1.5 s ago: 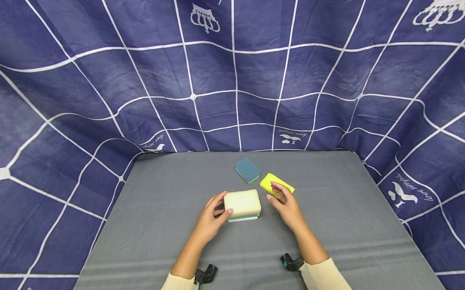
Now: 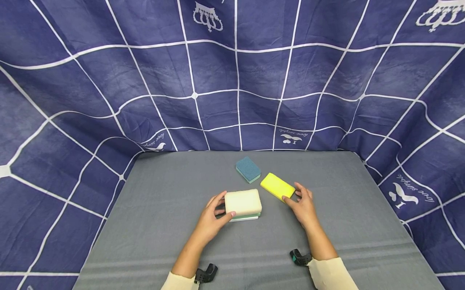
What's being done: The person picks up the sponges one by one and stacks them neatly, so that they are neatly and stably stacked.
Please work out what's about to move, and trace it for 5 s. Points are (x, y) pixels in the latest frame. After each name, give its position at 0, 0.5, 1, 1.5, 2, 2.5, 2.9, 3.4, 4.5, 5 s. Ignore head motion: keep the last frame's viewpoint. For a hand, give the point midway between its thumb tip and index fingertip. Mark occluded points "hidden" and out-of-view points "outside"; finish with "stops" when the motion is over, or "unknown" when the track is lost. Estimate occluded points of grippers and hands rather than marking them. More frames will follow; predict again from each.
bright yellow sponge: (278, 187) (277, 186) (277, 187) (277, 188) (277, 187) (279, 179) (273, 180) (262, 184) (245, 195) (243, 200)
right hand: (289, 192) (289, 194) (288, 196) (288, 196) (289, 195) (289, 188) (285, 187) (274, 189) (257, 196) (254, 199)

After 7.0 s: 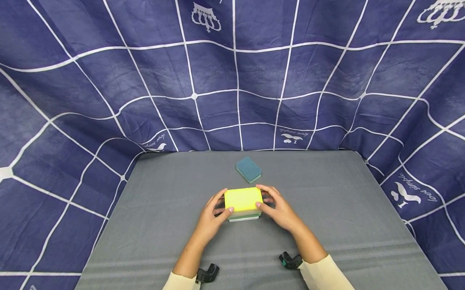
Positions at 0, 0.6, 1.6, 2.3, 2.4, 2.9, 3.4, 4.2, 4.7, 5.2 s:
right hand: (254, 196) (264, 181) (259, 175) (254, 175) (254, 175) (253, 175) (254, 175) (260, 170) (262, 170) (260, 174)

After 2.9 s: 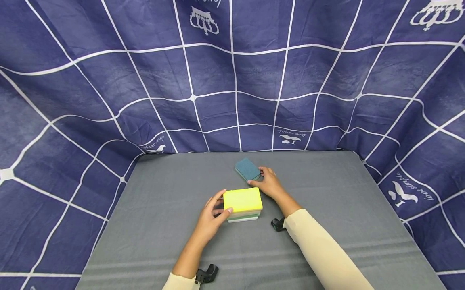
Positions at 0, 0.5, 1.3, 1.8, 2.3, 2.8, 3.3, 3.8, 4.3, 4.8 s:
blue-green scouring sponge: (248, 171) (249, 170) (252, 167) (251, 165) (248, 170) (247, 178) (245, 188) (244, 193) stops
right hand: (252, 175) (253, 176) (258, 171) (260, 170) (258, 175) (258, 182) (256, 191) (255, 195) stops

